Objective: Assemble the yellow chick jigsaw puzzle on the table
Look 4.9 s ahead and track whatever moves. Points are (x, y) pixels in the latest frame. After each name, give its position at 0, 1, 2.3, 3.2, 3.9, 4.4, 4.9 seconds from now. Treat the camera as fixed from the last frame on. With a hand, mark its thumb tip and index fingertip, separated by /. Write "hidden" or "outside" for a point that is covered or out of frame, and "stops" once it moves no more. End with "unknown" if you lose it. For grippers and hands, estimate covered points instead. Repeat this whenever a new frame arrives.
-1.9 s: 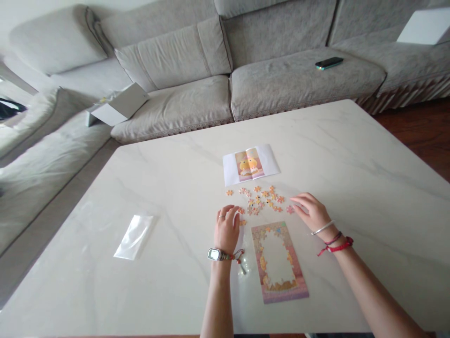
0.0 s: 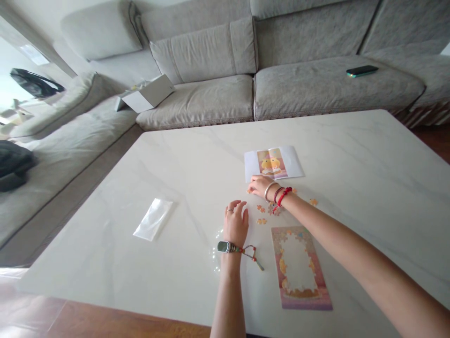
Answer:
orange puzzle piece: (250, 192) (305, 197) (303, 192) (301, 195) (307, 192) (315, 201) (315, 201)
pink and beige puzzle piece: hidden hidden hidden hidden hidden (282, 206) (288, 214)
left hand: (246, 211)/(247, 204) (254, 211)/(256, 205) (255, 210)/(257, 204) (254, 210)/(257, 204) (254, 210)/(256, 204) (253, 210)/(255, 204) (289, 218)/(288, 217)
right hand: (252, 192)/(250, 192) (311, 201)/(307, 201) (308, 195)/(301, 194) (303, 199)/(300, 200) (310, 194)/(305, 193) (284, 208)/(285, 209) (290, 217)/(291, 216)

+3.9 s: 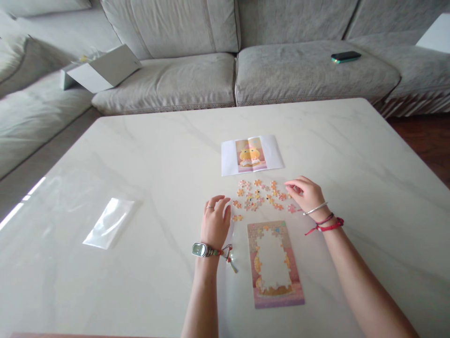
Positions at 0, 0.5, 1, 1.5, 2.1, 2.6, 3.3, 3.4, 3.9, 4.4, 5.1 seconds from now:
orange puzzle piece: (286, 186) (293, 195) stops
pink puzzle piece: (292, 208) (292, 208) (292, 208) (292, 208) (292, 208) (292, 208) (292, 208) (292, 208) (292, 208) (291, 209) (267, 236)
pink and beige puzzle piece: hidden (260, 202) (263, 213) (270, 219) (264, 230) (264, 231) stops
left hand: (229, 208)/(231, 201) (228, 208)/(230, 201) (263, 218)/(263, 215) (268, 222)/(265, 224) (260, 232)/(258, 233) (261, 232)/(258, 231) (262, 230)/(258, 231) (262, 230)/(259, 231) (248, 218)/(246, 219) (235, 212)/(235, 212) (262, 237)/(261, 233)
right hand: (289, 189)/(284, 187) (262, 204)/(263, 204) (265, 216)/(266, 214) (275, 224)/(271, 221) (272, 229)/(267, 232) (271, 234)/(268, 237) (275, 238)/(268, 236) (277, 238)/(268, 236) (310, 207)/(302, 203) (292, 214)/(291, 209) (270, 242)/(272, 240)

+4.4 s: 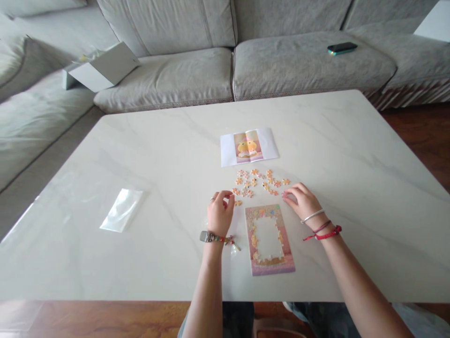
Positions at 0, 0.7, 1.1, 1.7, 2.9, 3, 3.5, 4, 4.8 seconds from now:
pink puzzle piece: (285, 194) (263, 218) stops
left hand: (233, 197)/(233, 197) (258, 219)/(258, 216) (260, 219)/(258, 215) (260, 216)/(258, 215) (255, 213)/(256, 214) (249, 208)/(250, 210) (225, 198)/(226, 196) (227, 201)/(228, 197) (233, 201)/(235, 195)
right hand: (286, 198)/(285, 194) (265, 223)/(267, 221) (265, 224)/(269, 225) (265, 223)/(267, 224) (289, 200)/(283, 195) (300, 193)/(295, 189) (314, 185)/(308, 183) (296, 193)/(291, 189) (297, 192)/(292, 188)

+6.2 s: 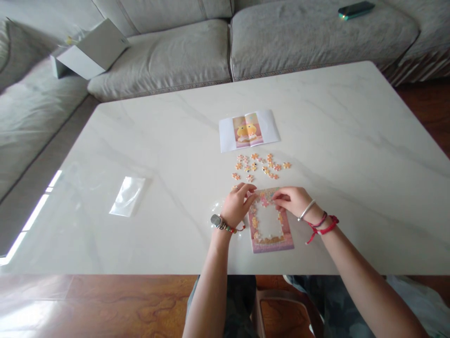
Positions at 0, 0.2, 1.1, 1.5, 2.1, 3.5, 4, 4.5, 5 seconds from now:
left hand: (256, 196)/(258, 192) (252, 199)/(254, 195) (250, 201)/(247, 198) (259, 206)/(260, 197) (266, 205)/(265, 196) (237, 194)/(236, 189) (235, 191)/(235, 186) (228, 184)/(228, 178) (229, 183)/(229, 177)
right hand: (274, 202)/(273, 203) (273, 202)/(272, 203) (277, 203)/(268, 204) (278, 207)/(267, 210) (275, 200)/(271, 201) (273, 202)/(272, 206) (282, 203)/(271, 201) (294, 161)/(287, 157) (287, 172)/(282, 170)

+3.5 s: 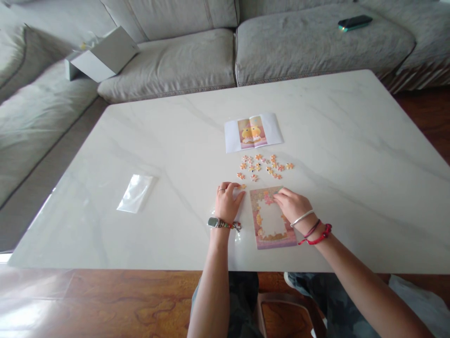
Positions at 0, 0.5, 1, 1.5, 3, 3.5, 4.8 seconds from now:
left hand: (242, 193)/(241, 187) (240, 190)/(240, 185) (233, 183)/(233, 177) (234, 181)/(235, 176) (249, 199)/(251, 193) (254, 202)/(255, 202) (251, 196)/(251, 194)
right hand: (277, 200)/(275, 205) (286, 201)/(275, 200) (297, 161)/(291, 158) (291, 172)/(286, 170) (266, 199)/(264, 199) (266, 200)/(262, 202) (300, 181)/(293, 175)

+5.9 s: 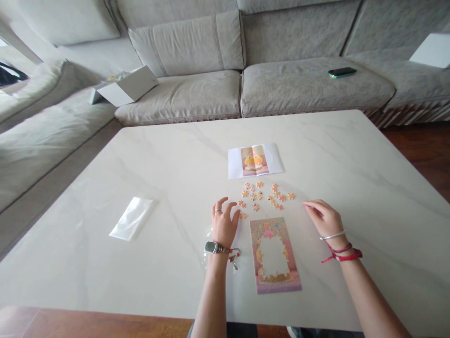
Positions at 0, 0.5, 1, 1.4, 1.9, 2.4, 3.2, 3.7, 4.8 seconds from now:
left hand: (237, 211)/(237, 205) (236, 212)/(236, 206) (236, 211)/(236, 204) (236, 211)/(236, 205) (236, 211)/(236, 204) (236, 212)/(236, 204) (237, 212)/(239, 209) (233, 215)/(235, 211) (226, 214)/(232, 208)
right hand: (309, 208)/(303, 205) (309, 209)/(302, 207) (310, 208)/(303, 206) (309, 208)/(303, 206) (308, 209)/(301, 206) (307, 210)/(301, 205) (270, 198)/(270, 201) (276, 202)/(272, 200) (282, 196)/(282, 191)

